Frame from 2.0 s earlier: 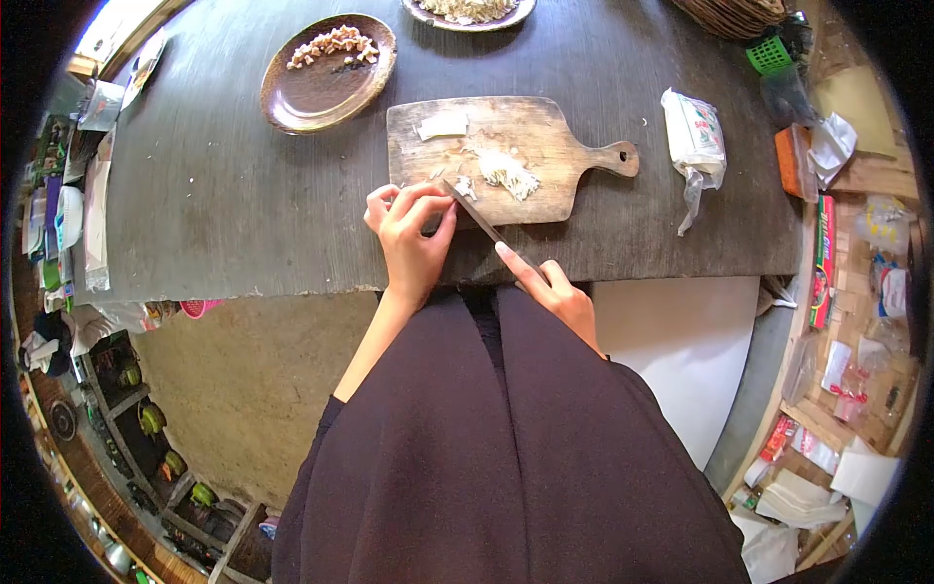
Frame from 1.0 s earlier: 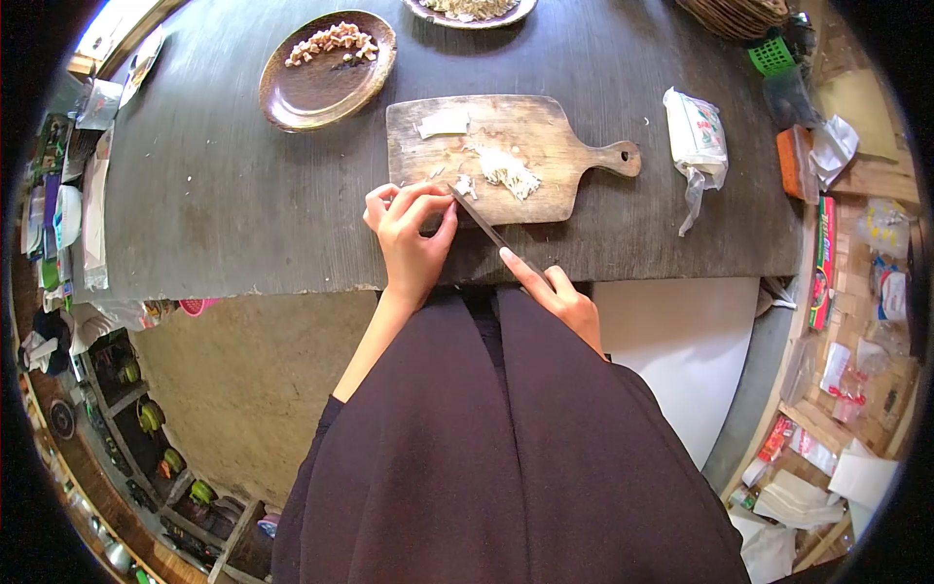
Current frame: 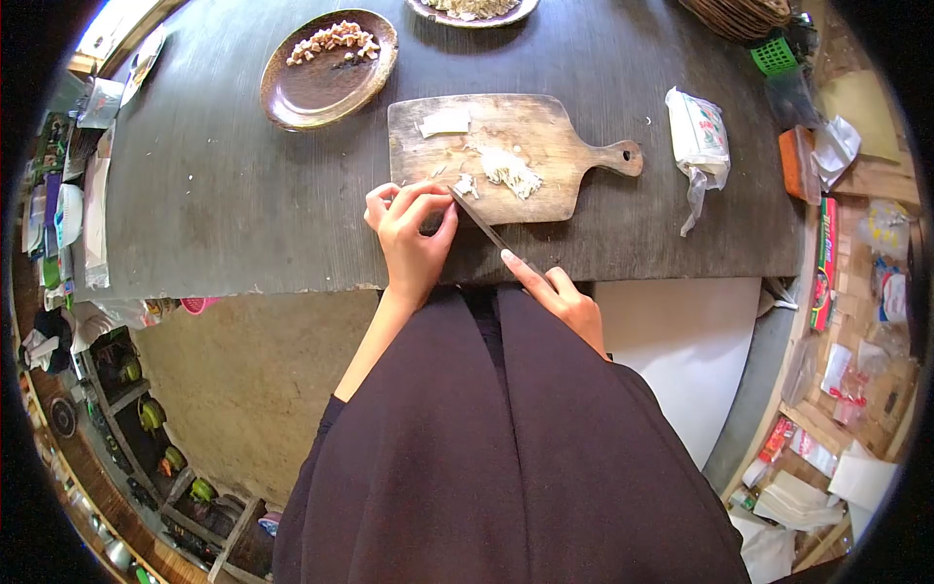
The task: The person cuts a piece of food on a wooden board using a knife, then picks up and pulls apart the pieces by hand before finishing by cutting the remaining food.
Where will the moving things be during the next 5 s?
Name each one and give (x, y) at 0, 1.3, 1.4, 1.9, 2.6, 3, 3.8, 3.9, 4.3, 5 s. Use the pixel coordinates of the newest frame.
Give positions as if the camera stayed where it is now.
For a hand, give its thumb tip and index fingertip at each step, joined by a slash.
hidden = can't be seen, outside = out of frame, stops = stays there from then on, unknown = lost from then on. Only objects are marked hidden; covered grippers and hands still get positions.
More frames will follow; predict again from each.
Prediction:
kitchen knife with dark handle: (504, 247) (502, 246) (500, 243) (503, 247) (512, 239) (537, 221) (543, 213) (549, 207) (590, 168) (560, 155)
left hand: (448, 208)/(446, 202) (445, 209)/(442, 202) (445, 208)/(443, 203) (444, 207)/(440, 203) (439, 204)/(441, 191) (432, 198)/(434, 194) (437, 177)/(437, 163) (438, 173)/(435, 159) (440, 146)/(431, 114) (434, 134)/(428, 116)
right hand: (522, 302)/(505, 255) (524, 294)/(507, 253) (519, 288)/(504, 245) (520, 292)/(508, 249) (525, 288)/(516, 243) (555, 273)/(546, 224) (558, 258)/(547, 210) (569, 255)/(560, 206) (603, 222)/(611, 159) (575, 198)/(578, 146)

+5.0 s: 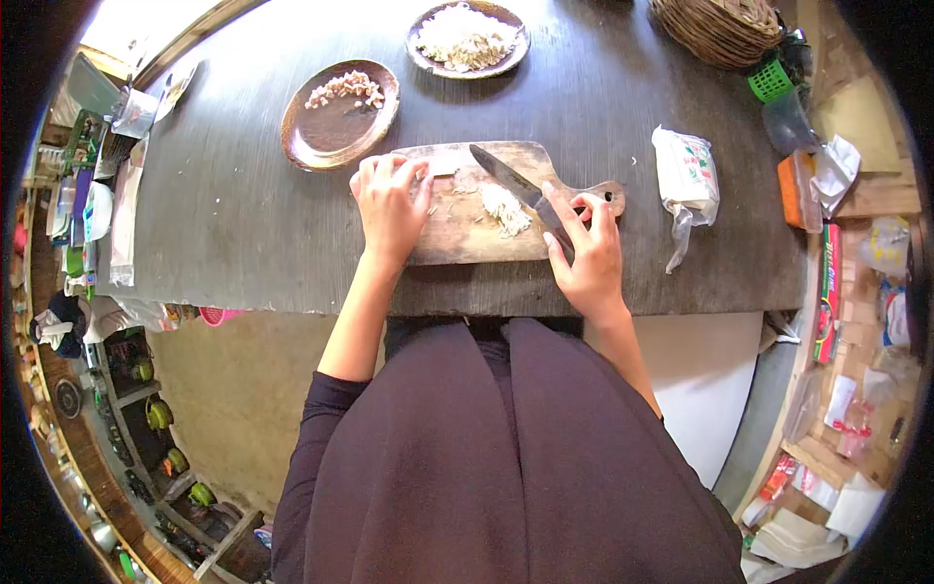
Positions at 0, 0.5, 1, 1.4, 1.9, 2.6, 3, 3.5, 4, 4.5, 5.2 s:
pale rectangular food slice: (435, 166) (417, 189) (477, 244) (479, 260) (479, 279) (473, 275) (476, 276) (481, 272) (480, 268) (481, 257) (480, 255)
left hand: (427, 180)/(422, 164) (431, 187)/(428, 178) (464, 259)/(458, 239) (464, 263)/(465, 230) (461, 291)/(473, 272) (467, 287)/(455, 271) (466, 283)/(452, 270) (469, 279)/(455, 266) (469, 274)/(459, 253) (470, 267)/(462, 251) (468, 266)/(465, 255)
right hand: (550, 238)/(550, 190) (531, 245)/(530, 201) (476, 251)/(475, 235) (485, 257)/(482, 251) (486, 260)/(475, 258) (481, 276)/(481, 265) (482, 278)/(481, 266) (484, 276)/(480, 262) (489, 272)/(481, 257) (482, 264)/(482, 255) (476, 263)/(477, 257)

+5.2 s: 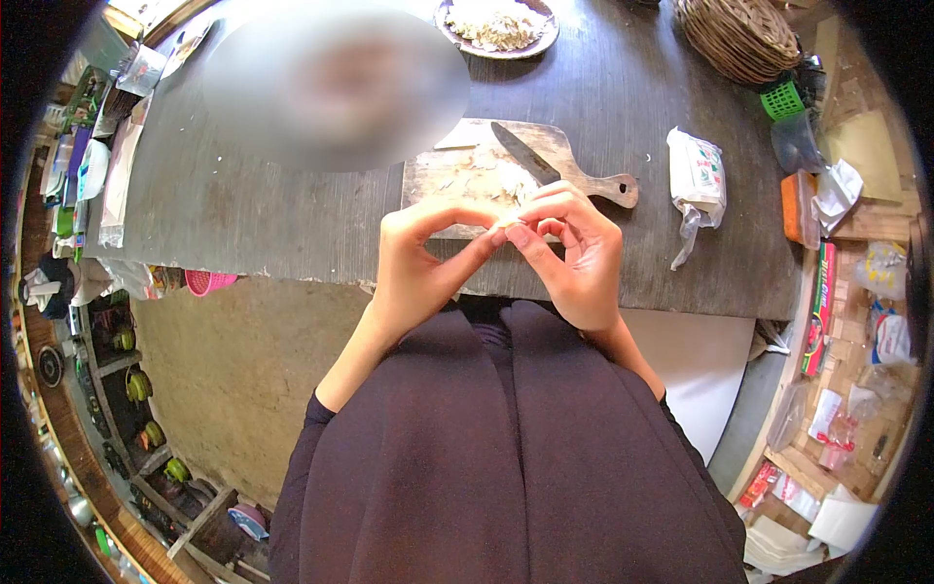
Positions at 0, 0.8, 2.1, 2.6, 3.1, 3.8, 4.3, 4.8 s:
kitchen knife with dark handle: (550, 178) (550, 178) (522, 249) (521, 250) (522, 252) (515, 257) (510, 248) (508, 245)
pale rectangular food slice: (509, 225) (456, 207) (470, 205) stops
left hand: (497, 235)/(494, 222) (462, 213)/(457, 207) (466, 223)/(470, 209) (471, 219)/(473, 207) (468, 221)/(472, 209) stops
right hand: (508, 230)/(510, 224) (540, 222)/(535, 195) (533, 291)/(540, 247) (536, 291)/(532, 245) (539, 299)/(527, 255) (528, 303)/(517, 260) (526, 292)/(511, 253) (525, 288)/(511, 248)

